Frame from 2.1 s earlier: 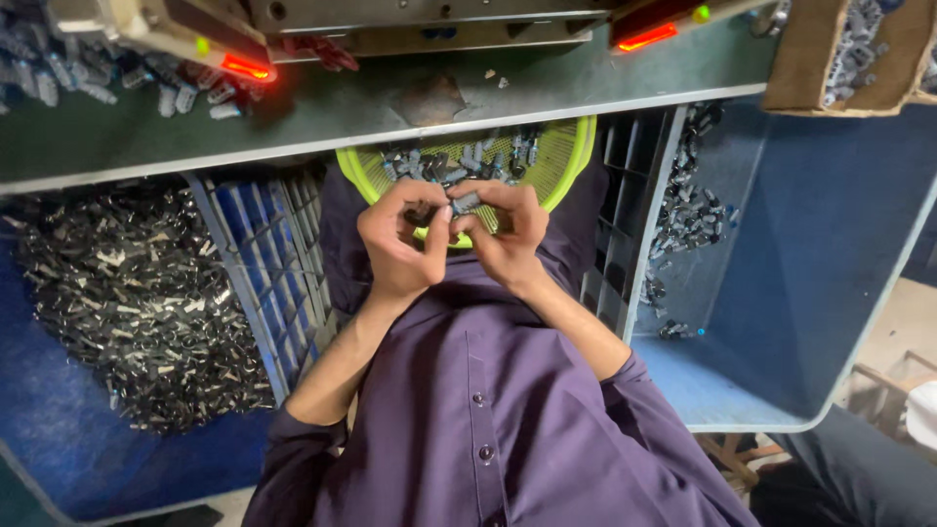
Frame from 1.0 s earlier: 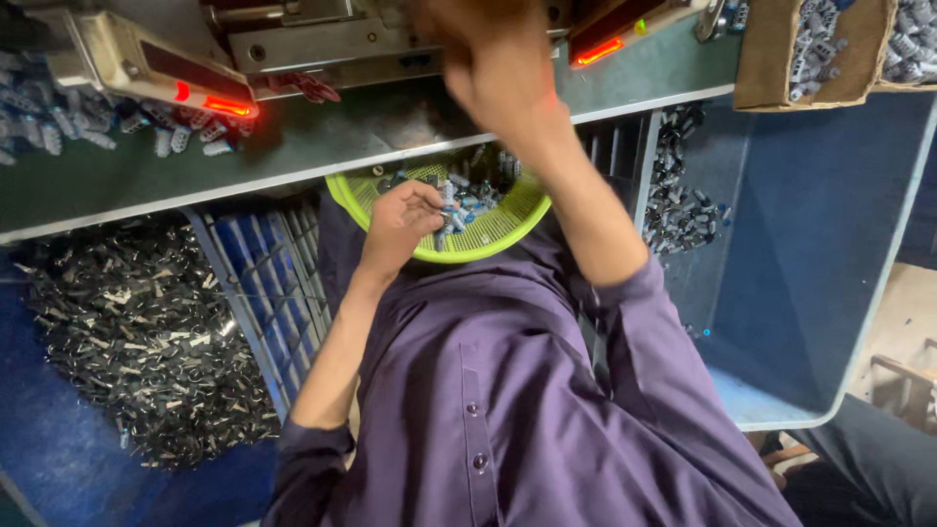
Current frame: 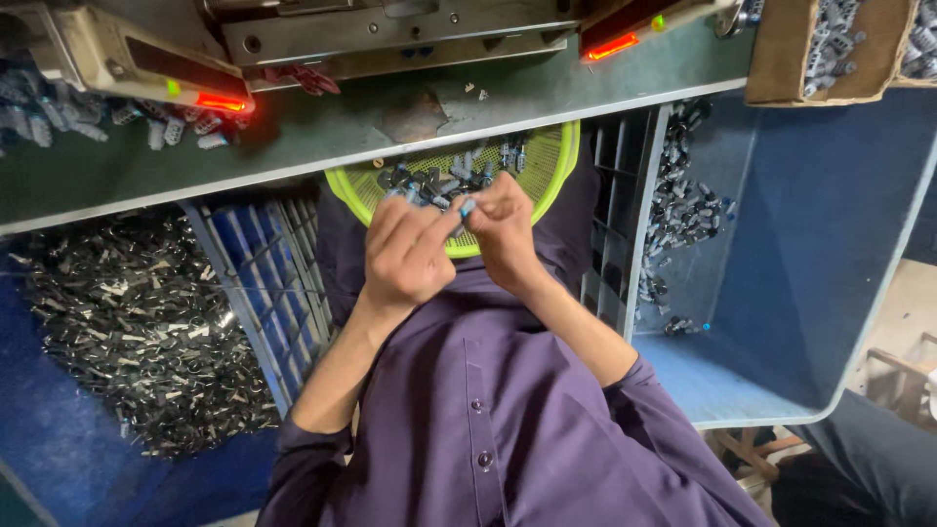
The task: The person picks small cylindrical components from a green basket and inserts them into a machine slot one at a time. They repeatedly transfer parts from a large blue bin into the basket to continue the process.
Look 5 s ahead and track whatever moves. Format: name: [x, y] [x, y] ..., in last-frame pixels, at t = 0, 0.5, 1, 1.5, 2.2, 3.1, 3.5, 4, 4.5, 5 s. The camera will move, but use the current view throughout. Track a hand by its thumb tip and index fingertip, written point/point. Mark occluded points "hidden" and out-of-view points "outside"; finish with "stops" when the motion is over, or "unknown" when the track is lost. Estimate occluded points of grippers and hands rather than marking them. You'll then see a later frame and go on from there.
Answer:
small grey and blue cylindrical component: [467, 209] [466, 41] hidden hidden hidden hidden hidden hidden hidden hidden
small grey and blue cylindrical component: hidden hidden hidden [440, 203] [440, 29] hidden hidden hidden hidden hidden
small grey and blue cylindrical component: hidden hidden hidden hidden hidden [414, 195] [431, 196] [445, 186] [463, 14] hidden
small grey and blue cylindrical component: hidden hidden hidden hidden hidden hidden hidden [331, 235] [373, 222] [412, 210]
left hand: [434, 230]/[451, 214] [402, 225]/[414, 229] [377, 223]/[393, 235] [421, 217]/[416, 211] [393, 257]/[395, 251] [400, 206]/[421, 200] [414, 212]/[412, 208] [396, 244]/[406, 234] [389, 239]/[412, 243] [370, 247]/[398, 252]
right hand: [470, 209]/[481, 200] [470, 42]/[484, 27] [462, 150]/[441, 135] [450, 205]/[461, 188] [459, 34]/[468, 20] [427, 113]/[420, 87] [437, 196]/[444, 181] [446, 195]/[465, 182] [462, 27]/[479, 10] [461, 102]/[441, 76]

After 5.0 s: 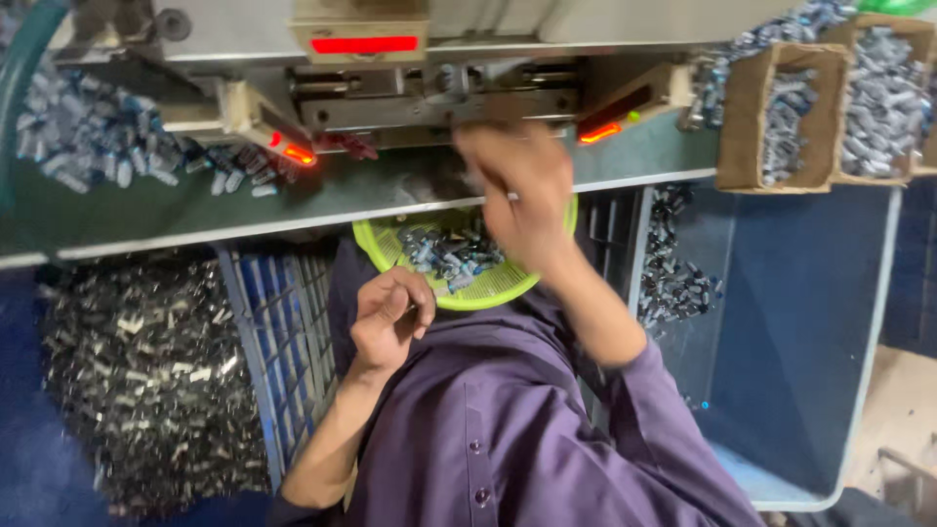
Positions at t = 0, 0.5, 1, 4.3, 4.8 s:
small grey and blue cylindrical component: [434, 263] [466, 256] [477, 245] hidden hidden
left hand: [395, 292]/[418, 300] [451, 271]/[448, 264] [345, 330]/[354, 350] unknown
right hand: [484, 174]/[470, 153] [468, 262]/[477, 245] [473, 249]/[495, 230] [427, 117]/[438, 94] [438, 260]/[434, 253]

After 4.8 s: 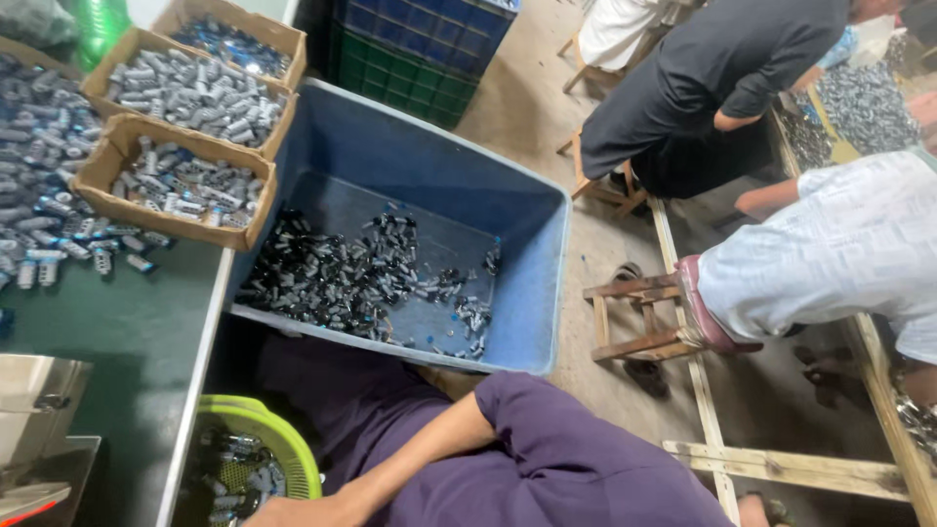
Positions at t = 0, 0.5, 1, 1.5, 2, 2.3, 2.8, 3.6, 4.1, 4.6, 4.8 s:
small grey and blue cylindrical component: hidden hidden hidden hidden hidden hidden hidden [254, 502] outside [202, 519] outside
right hand: outside outside outside outside outside outside outside [264, 478]/[237, 496] [234, 520]/[221, 521] outside/[201, 501] outside

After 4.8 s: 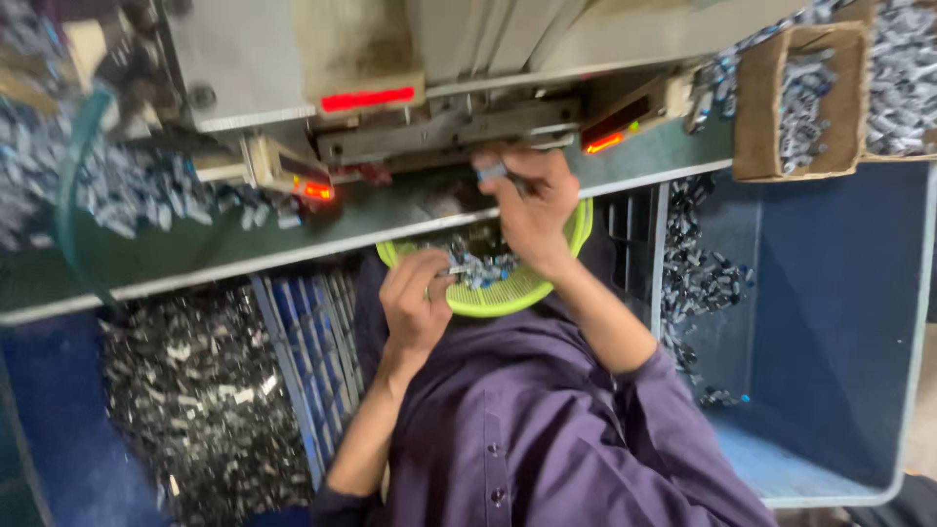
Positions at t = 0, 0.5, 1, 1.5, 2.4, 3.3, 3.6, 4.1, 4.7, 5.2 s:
small grey and blue cylindrical component: hidden hidden [464, 281] [477, 266] hidden hidden hidden hidden hidden hidden
small grey and blue cylindrical component: hidden hidden hidden hidden hidden hidden [472, 275] [483, 276] [498, 248] [490, 204]
left hand: [445, 274]/[447, 263] [459, 286]/[464, 298] [465, 285]/[456, 278] [413, 338]/[418, 331] [470, 250]/[464, 245] [448, 299]/[444, 284] [461, 288]/[455, 269] [469, 287]/[472, 282] [427, 280]/[436, 288] [455, 296]/[458, 283]
right hand: [499, 178]/[516, 167] [483, 141]/[465, 129] [473, 279]/[471, 273] [480, 265]/[490, 257] [460, 113]/[447, 100] [472, 270]/[476, 259] [483, 277]/[476, 268] [485, 283]/[498, 269] [498, 250]/[511, 241] [478, 236]/[496, 235]

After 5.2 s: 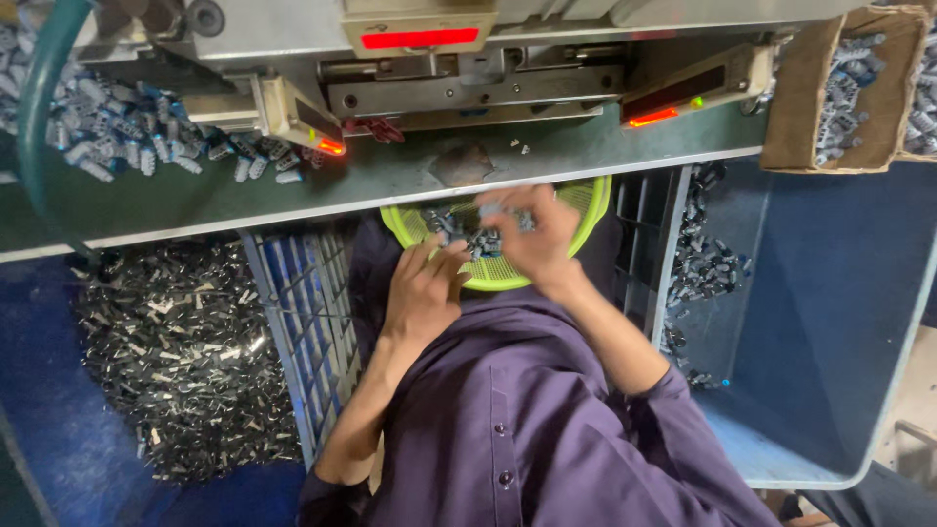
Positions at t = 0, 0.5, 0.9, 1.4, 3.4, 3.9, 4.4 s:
small grey and blue cylindrical component: [505, 173] [503, 111] [500, 41] [498, 44] hidden hidden hidden
left hand: [461, 268]/[465, 255] [4, 262]/outside [21, 211]/outside [22, 209]/outside [8, 171]/outside unknown
right hand: [491, 207]/[511, 208] [505, 21]/[511, 27] [508, 39]/[515, 41] [505, 38]/[516, 46] [489, 250]/[490, 226] stops

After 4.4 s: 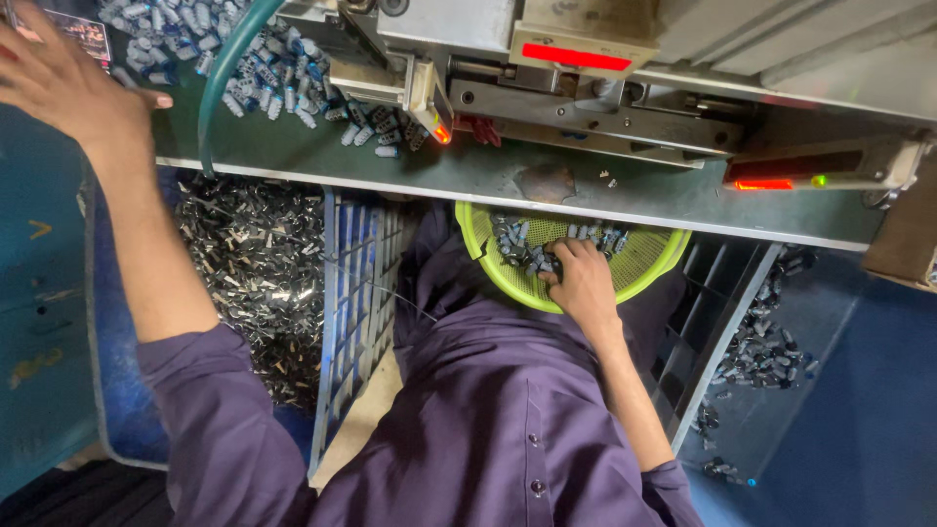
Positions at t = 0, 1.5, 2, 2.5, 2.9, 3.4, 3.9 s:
small grey and blue cylindrical component: hidden hidden hidden hidden [578, 257] [568, 279] [598, 266]
right hand: [545, 276]/[551, 252] [544, 274]/[549, 251] [560, 271]/[551, 255] [552, 285]/[557, 256] [558, 289]/[586, 249] [567, 280]/[585, 270] [592, 271]/[608, 271]

